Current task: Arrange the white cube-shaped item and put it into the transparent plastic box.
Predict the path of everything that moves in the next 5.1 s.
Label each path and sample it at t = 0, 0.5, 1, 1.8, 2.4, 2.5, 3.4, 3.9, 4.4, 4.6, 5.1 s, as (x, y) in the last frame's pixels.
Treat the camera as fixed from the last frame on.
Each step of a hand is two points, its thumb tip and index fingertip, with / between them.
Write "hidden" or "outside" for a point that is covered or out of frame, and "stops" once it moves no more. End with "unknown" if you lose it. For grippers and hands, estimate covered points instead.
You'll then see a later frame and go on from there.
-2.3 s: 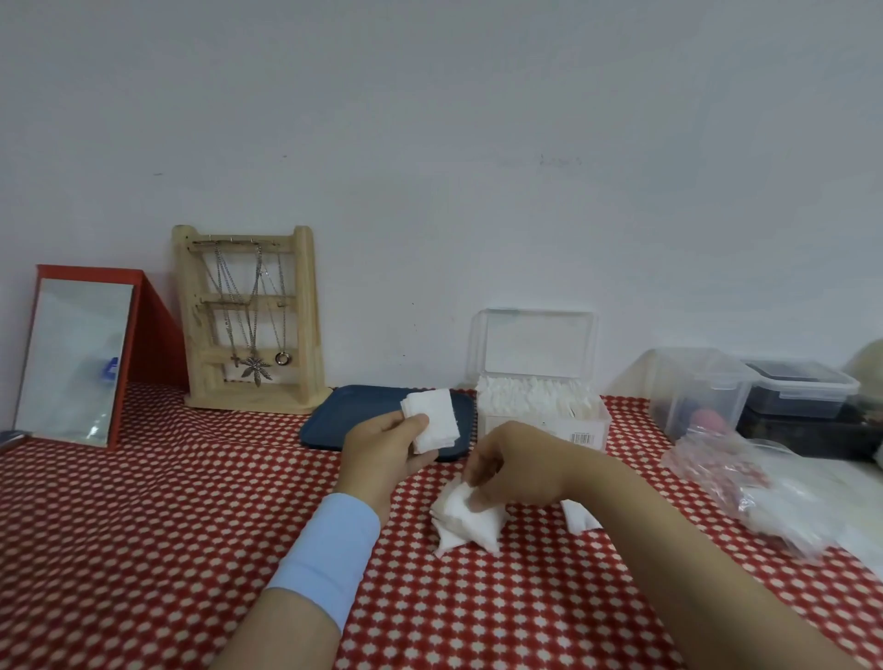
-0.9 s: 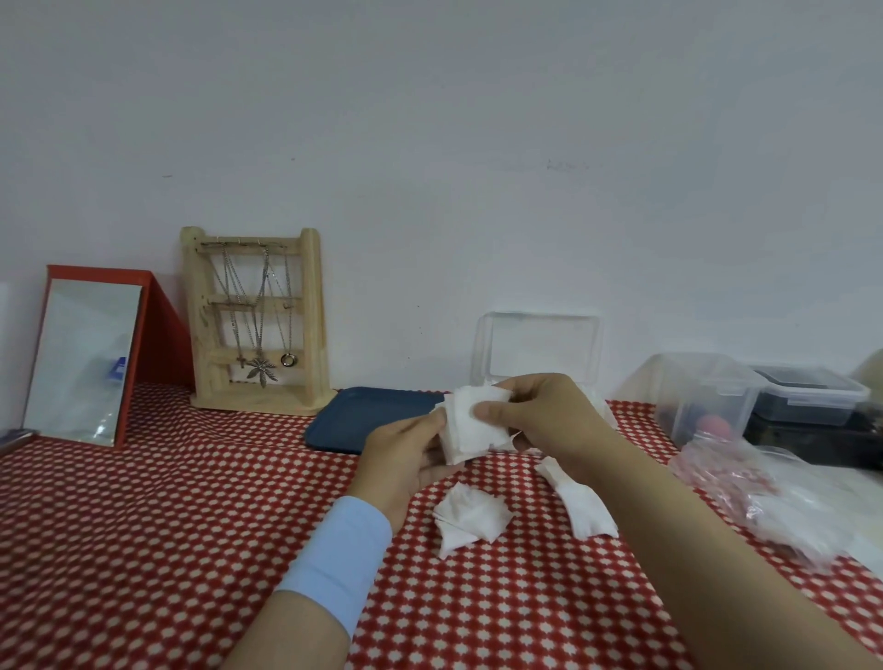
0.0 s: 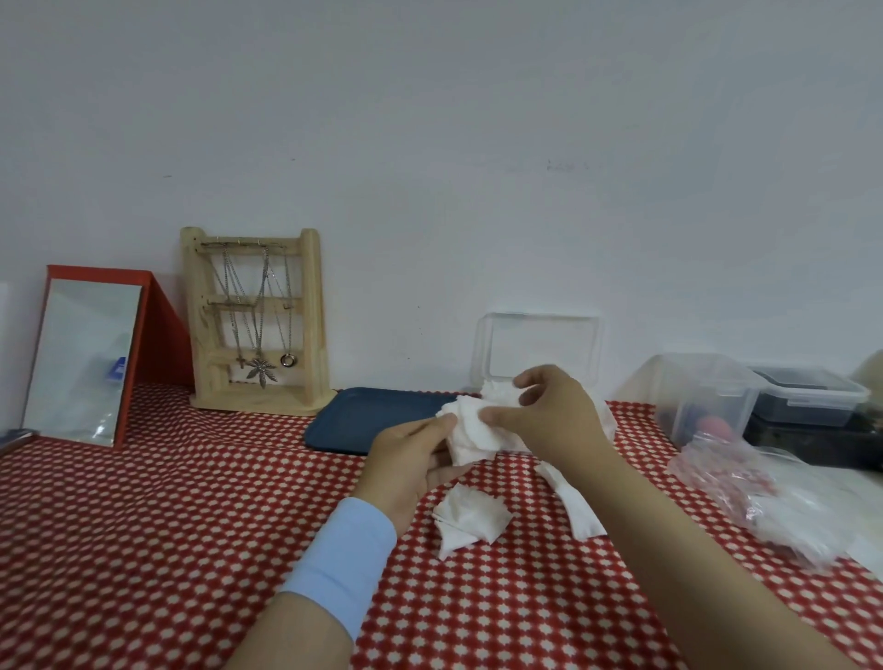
stack of white cotton pads: (472, 431) (471, 431) (465, 428) (476, 419) (455, 412) (452, 418) (480, 425) (491, 430) (569, 368) (578, 381) (569, 403)
left hand: (455, 421)/(466, 423) (456, 420)/(469, 426) (449, 418)/(461, 418) (459, 414)/(470, 411) (444, 412)/(452, 408) (440, 416)/(446, 412) (471, 424)/(476, 420) (488, 442)/(483, 407) (531, 371)/(536, 381) (558, 396)/(544, 423) (550, 407)/(556, 402)
right hand: (484, 410)/(513, 393) (492, 414)/(499, 440) (482, 401)/(491, 407) (492, 385)/(489, 396) (521, 367)/(514, 378) (536, 357)/(526, 366) (477, 413)/(491, 387) (490, 423)/(483, 418) (579, 364)/(581, 366) (586, 374)/(592, 376) (588, 410)/(601, 390)

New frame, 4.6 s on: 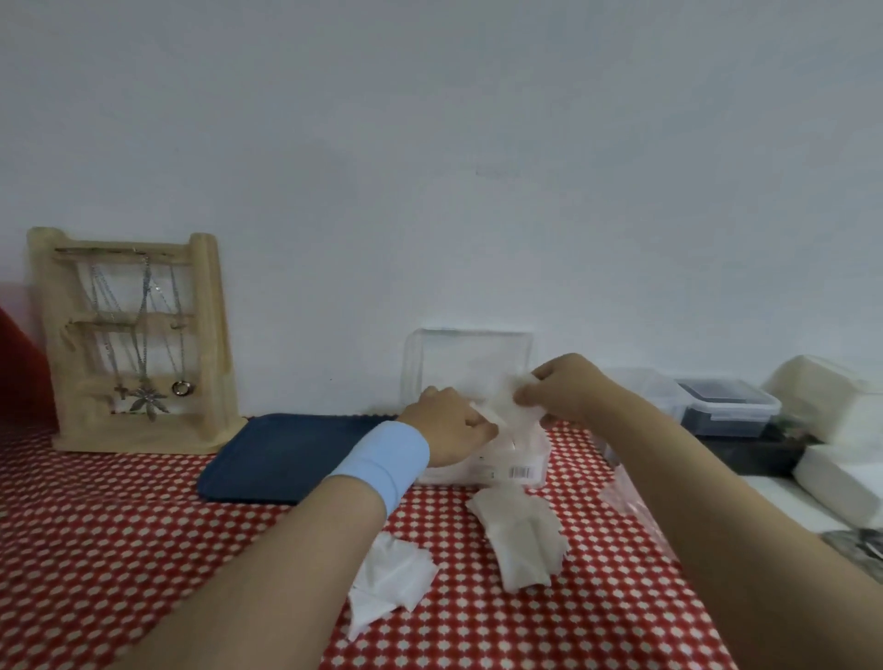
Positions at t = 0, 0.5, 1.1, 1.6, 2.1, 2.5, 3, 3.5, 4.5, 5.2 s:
stack of white cotton pads: (512, 405) (502, 428) (483, 441) hidden hidden hidden hidden hidden hidden hidden
pile of white cotton pads: (392, 577) (392, 577) (392, 577) (392, 577) (392, 577) (392, 577) (427, 560) (418, 556) stops
left hand: (490, 423)/(474, 456) (482, 435)/(490, 426) (477, 448)/(486, 412) (469, 412)/(467, 391) (472, 419)/(466, 391) (430, 567)/(408, 532) (469, 511)/(462, 510) (439, 480)/(456, 474) (437, 437)/(449, 441) (437, 439)/(450, 443)
right hand: (519, 397)/(525, 398) (522, 435)/(535, 414) (502, 427)/(502, 447) (529, 386)/(530, 400) (502, 412)/(494, 391) (488, 498)/(514, 491) (484, 503)/(492, 502) (497, 495)/(473, 482) (468, 443)/(467, 441) (460, 427)/(469, 447)

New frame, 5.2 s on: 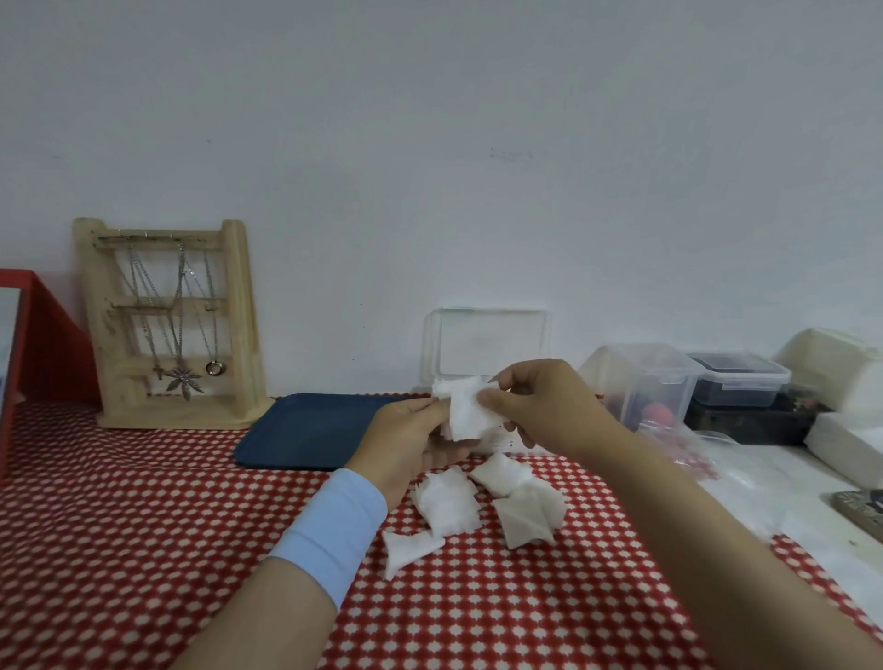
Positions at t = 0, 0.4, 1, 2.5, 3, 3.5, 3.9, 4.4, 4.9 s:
stack of white cotton pads: (468, 409) (472, 409) (451, 401) (421, 404) (429, 408) (465, 419) (471, 423) (445, 417) (466, 419)
white cotton pad: (410, 551) (410, 551) (410, 551) (410, 551) (426, 463) (469, 414) hidden hidden hidden
white cotton pad: (499, 475) (499, 475) (499, 475) (499, 475) (499, 475) (499, 475) (499, 475) (494, 470) (476, 413)
left hand: (461, 404)/(473, 408) (457, 388)/(474, 402) (441, 391)/(452, 400) (417, 418)/(420, 403) (420, 401)/(425, 419) (459, 411)/(469, 416) (469, 438)/(477, 416) (439, 406)/(449, 407) (450, 409)/(460, 417)
right hand: (482, 391)/(492, 409) (483, 392)/(493, 387) (500, 372)/(507, 371) (418, 491)/(405, 488) (420, 465)/(420, 461) (465, 408)/(473, 408) (470, 399)/(485, 401) (495, 485)/(507, 468) (477, 404)/(473, 411)

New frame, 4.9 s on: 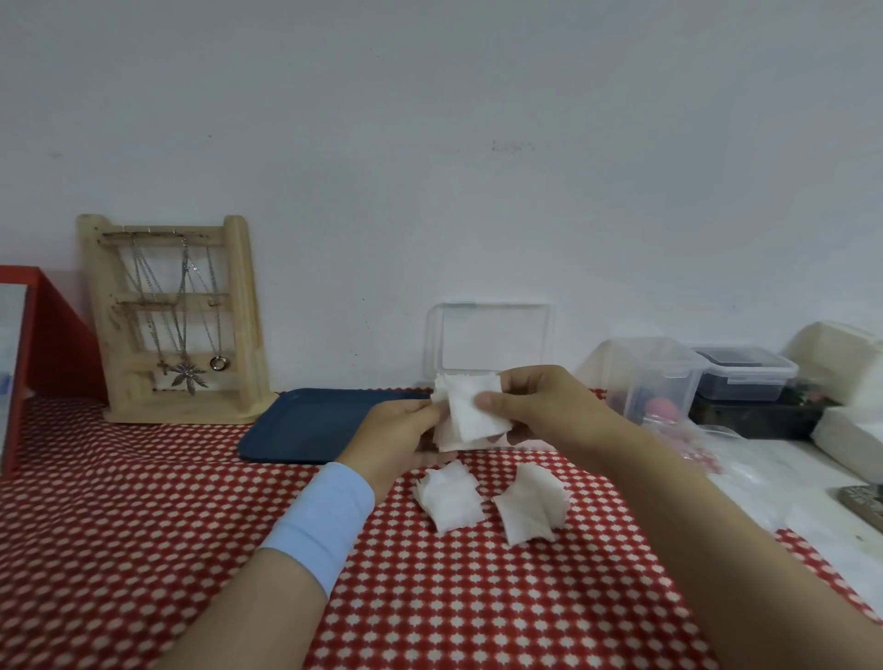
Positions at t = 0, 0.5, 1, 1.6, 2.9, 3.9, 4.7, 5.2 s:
stack of white cotton pads: (468, 413) (479, 417) (514, 385) (563, 339) hidden hidden hidden hidden
pile of white cotton pads: (531, 504) (531, 504) (531, 504) (531, 504) (531, 504) (531, 504) (531, 504) (523, 479)
left hand: (452, 404)/(462, 411) (479, 430)/(482, 413) (492, 389)/(465, 349) (545, 392)/(552, 386) (525, 391)/(521, 385) (509, 395)/(497, 369) (477, 380)/(482, 355) (483, 439)/(495, 442)
right hand: (478, 398)/(475, 405) (475, 411)/(487, 376) (510, 377)/(513, 380) (562, 335)/(566, 351) (538, 386)/(555, 376) (533, 392)/(535, 393) (512, 386)/(499, 384) (513, 454)/(518, 449)

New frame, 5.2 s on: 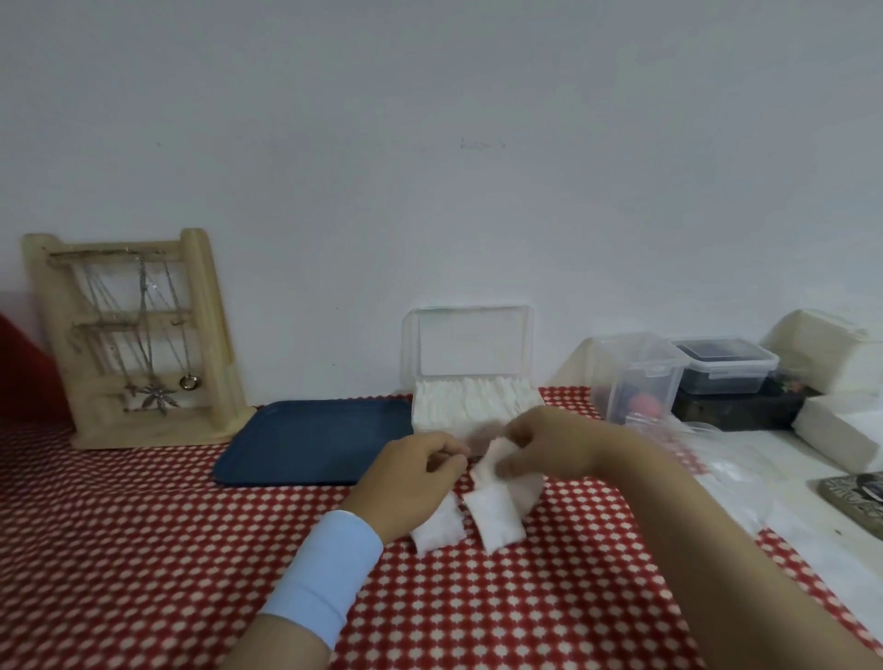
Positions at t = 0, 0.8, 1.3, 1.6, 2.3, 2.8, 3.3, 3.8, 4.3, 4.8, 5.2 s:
pile of white cotton pads: (505, 490) (454, 434) (454, 425) (454, 426) (390, 452) (379, 465) (403, 478) (402, 475) (355, 461) (368, 464) (378, 463)
white cotton pad: hidden (444, 556) (444, 556) (444, 556) (444, 556) (446, 568) (403, 475) hidden hidden hidden hidden
left hand: (463, 452)/(475, 454) (445, 450)/(446, 431) (431, 437)/(433, 431) (431, 432)/(442, 428) (390, 475)/(395, 456) (360, 461)/(361, 464) (377, 463)/(394, 469) (398, 473)/(404, 469) (353, 474)/(355, 462) (354, 467)/(366, 474) (388, 472)/(384, 454)
right hand: (494, 467)/(499, 460) (451, 430)/(466, 439) (468, 412)/(488, 419) (445, 424)/(468, 433) (424, 491)/(423, 478) (432, 562)/(420, 549) (402, 455)/(400, 442) (394, 451)/(394, 429) (421, 512)/(397, 489) (401, 442)/(396, 460) (401, 447)/(400, 461)

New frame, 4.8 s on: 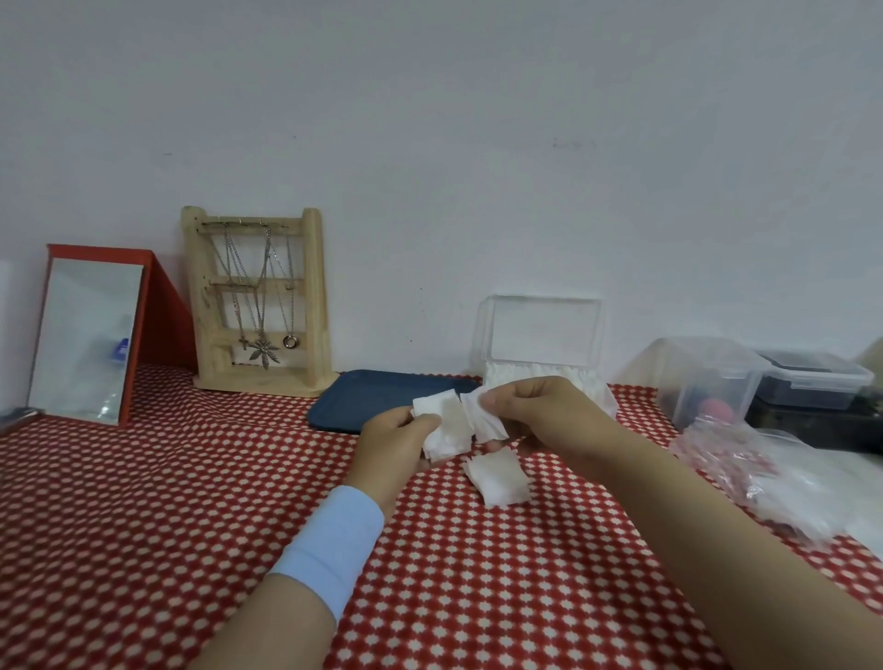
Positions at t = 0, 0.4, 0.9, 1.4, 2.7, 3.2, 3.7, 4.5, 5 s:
pile of white cotton pads: (443, 424) (454, 422) (451, 419) (467, 418) (440, 421) (473, 419) (428, 418) (474, 430) (481, 437)
pile of white cotton pads: (498, 478) (498, 478) (498, 478) (498, 478) (498, 478) (498, 478) (497, 478) (481, 419) (484, 437)
left hand: (434, 422)/(443, 430) (466, 427)/(462, 414) (459, 419)/(458, 409) (459, 416)/(474, 414) (437, 417)/(443, 411) (453, 402)/(475, 405) (431, 424)/(431, 414) (455, 417)/(464, 422) (484, 451)/(483, 434)
right hand: (483, 399)/(476, 414) (481, 406)/(478, 418) (483, 411)/(488, 422) (466, 407)/(474, 411) (502, 380)/(498, 389) (479, 397)/(486, 410) (495, 463)/(519, 462) (482, 413)/(493, 428) (478, 417)/(486, 400)

